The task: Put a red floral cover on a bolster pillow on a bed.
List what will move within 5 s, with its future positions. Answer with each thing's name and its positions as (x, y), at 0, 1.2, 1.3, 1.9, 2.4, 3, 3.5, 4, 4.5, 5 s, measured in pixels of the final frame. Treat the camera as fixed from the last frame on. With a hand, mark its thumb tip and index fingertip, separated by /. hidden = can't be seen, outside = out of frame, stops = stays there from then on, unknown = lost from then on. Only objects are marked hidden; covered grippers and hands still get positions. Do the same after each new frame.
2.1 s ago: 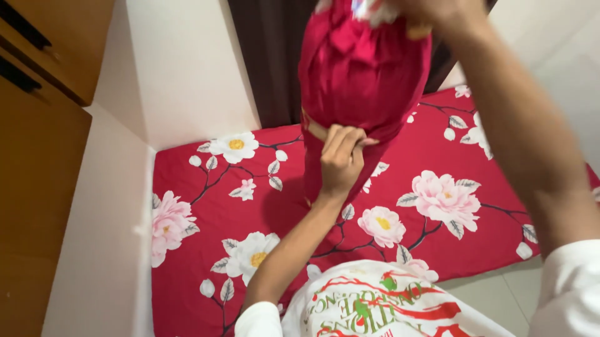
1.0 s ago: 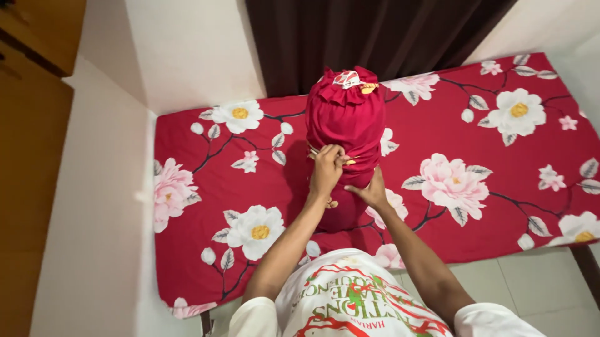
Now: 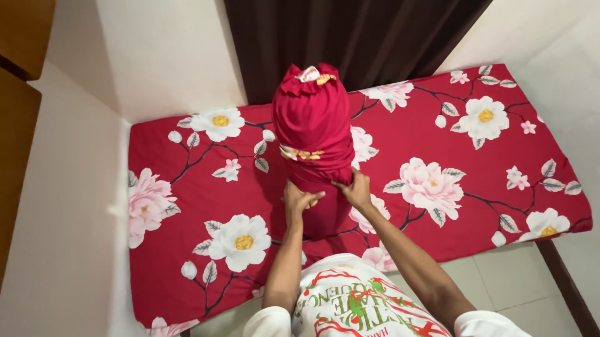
bolster pillow with red floral cover: (317, 153) (299, 212) (294, 210) (338, 171) (333, 152) (313, 166) (319, 163) (323, 157) (328, 157) (330, 148)
left hand: (323, 192)/(306, 182) (278, 193)/(279, 202) (274, 192)/(274, 201) (283, 188)/(283, 201) (303, 193)/(304, 197) (321, 126)/(304, 105) (337, 110)/(316, 85) (342, 107)/(336, 99) (333, 110)/(332, 101) (337, 109)/(336, 94)
right hand: (331, 180)/(342, 169) (360, 224)/(356, 232) (356, 223)/(354, 227) (369, 139)/(374, 136) (322, 154)/(317, 134) (294, 171)/(286, 163) (344, 166)/(342, 165) (350, 145)/(359, 141) (344, 130)/(359, 127) (342, 92)/(359, 87)

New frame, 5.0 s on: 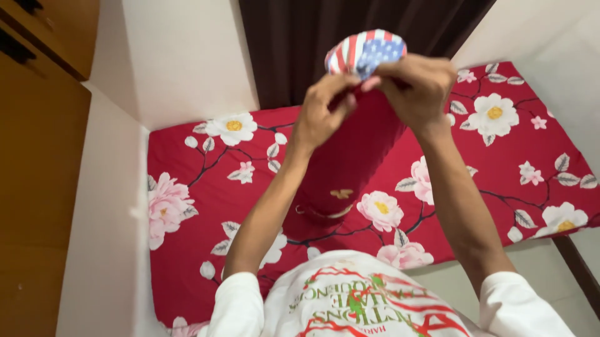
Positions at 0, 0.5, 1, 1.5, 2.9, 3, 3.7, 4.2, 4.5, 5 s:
bolster pillow with red floral cover: (351, 133) (345, 147) (343, 150) (339, 141) (350, 157) (349, 152) (342, 145) (335, 153) (337, 158) (340, 167)
left hand: (356, 96)/(355, 82) (336, 133)/(338, 131) (334, 124)/(338, 126) (343, 114)/(337, 113) (326, 119)/(324, 118) (332, 108)/(323, 109) (360, 91)/(351, 93) (346, 118)/(331, 109) (338, 151)/(341, 136) (329, 136)/(325, 118)
right hand: (363, 78)/(379, 72) (367, 129)/(365, 105) (371, 128)/(362, 111) (378, 103)/(366, 81) (368, 130)/(372, 115) (365, 128)/(378, 109) (371, 100)/(380, 81) (347, 135)/(354, 97) (353, 151)/(353, 121) (385, 153)/(391, 144)

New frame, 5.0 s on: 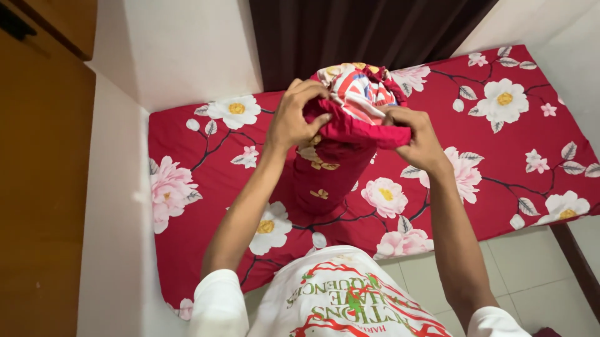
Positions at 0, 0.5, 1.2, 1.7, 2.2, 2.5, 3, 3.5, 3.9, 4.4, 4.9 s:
bolster pillow with red floral cover: (339, 150) (336, 152) (337, 156) (341, 160) (351, 164) (349, 162) (342, 141) (354, 151) (353, 141) (339, 140) (328, 140)
left hand: (330, 118)/(325, 99) (316, 113)/(314, 103) (322, 113)/(310, 111) (338, 95)/(344, 78) (330, 129)/(336, 108) (332, 119)/(345, 104) (329, 110)/(344, 94) (336, 116)/(351, 111) (330, 110)/(336, 90) (336, 111)/(338, 91) (328, 119)/(334, 93)
right hand: (387, 136)/(393, 127) (356, 118)/(363, 95) (377, 83)/(373, 70) (355, 113)/(354, 84) (382, 136)/(368, 125) (397, 116)/(381, 107) (405, 101)/(389, 97) (389, 106)/(376, 91) (363, 112)/(363, 105) (369, 85)/(361, 85) (375, 101)/(361, 95)

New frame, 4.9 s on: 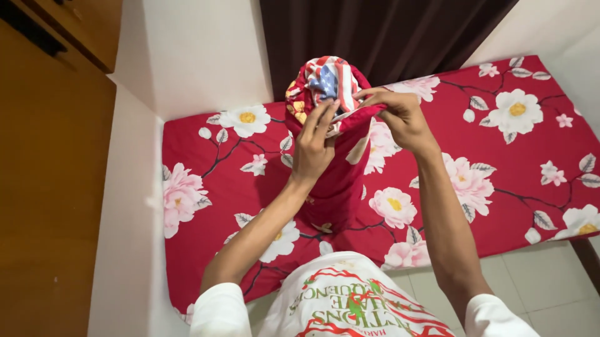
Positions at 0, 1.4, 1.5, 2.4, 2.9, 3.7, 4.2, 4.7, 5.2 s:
bolster pillow with red floral cover: (333, 150) (333, 163) (331, 162) (339, 166) (339, 172) (351, 166) (360, 145) (352, 112) (335, 133)
left hand: (333, 130)/(338, 105) (318, 148)/(334, 139) (319, 141)/(331, 135) (318, 153)/(338, 144) (319, 166)/(311, 145) (314, 129)/(302, 118) (331, 28)/(300, 60) outside outside/(365, 6)
right hand: (379, 112)/(365, 107) (365, 138)/(350, 125) (344, 160)/(336, 132) (367, 146)/(359, 125) (367, 151)/(376, 144) (410, 115)/(429, 121) (433, 38)/(454, 58) unknown

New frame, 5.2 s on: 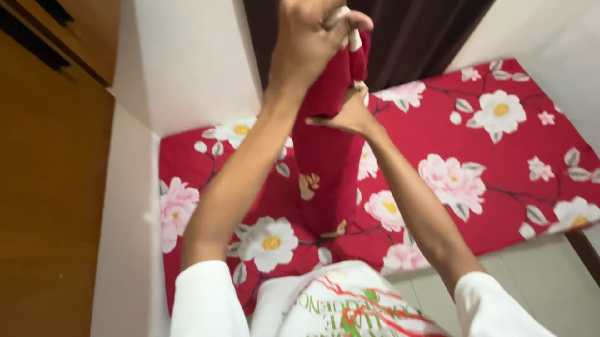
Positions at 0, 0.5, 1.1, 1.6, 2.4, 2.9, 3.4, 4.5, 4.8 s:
bolster pillow with red floral cover: (330, 140) (317, 142) (324, 163) (311, 169) (258, 249) (287, 254) (368, 206) (374, 230) (379, 234)
left hand: (357, 10)/(348, 18) (306, 30)/(291, 26) (321, 119)/(307, 92) (272, 123)/(258, 105) (171, 281)/(169, 284) (191, 268)/(184, 271) (243, 230)/(241, 229) (293, 211)/(285, 209) (311, 201)/(290, 199)
right hand: (311, 130)/(323, 74) (325, 99)/(318, 81) (344, 109)/(345, 58) (356, 220)/(359, 228) (326, 222)/(332, 224) (367, 207)/(377, 222) (490, 160)/(497, 175) (490, 283)/(489, 301) (495, 270)/(491, 285)

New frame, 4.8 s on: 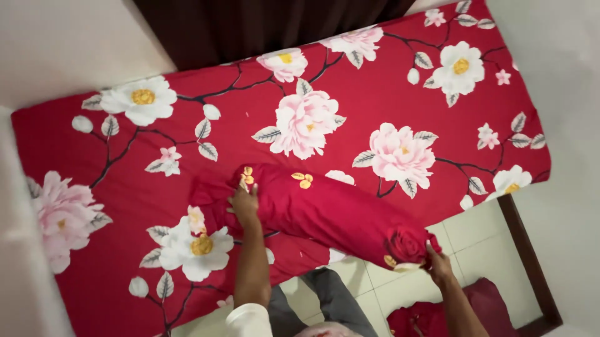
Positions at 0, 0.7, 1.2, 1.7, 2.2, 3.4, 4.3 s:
bolster pillow with red floral cover: (328, 213) (323, 165) (313, 173) (324, 158) (324, 167) (326, 175) (335, 182)
left hand: (257, 182)/(232, 179) (233, 198)/(228, 202) (261, 172)/(250, 170) (259, 182)/(251, 185) (248, 173)/(230, 167) (215, 198)/(224, 202) (254, 203)/(244, 204)
right hand: (428, 242)/(423, 254) (430, 178)/(430, 179) (391, 160)/(398, 154) (412, 151)/(418, 147) (399, 148)/(407, 133) (391, 155)/(402, 136) (412, 173)/(421, 169)

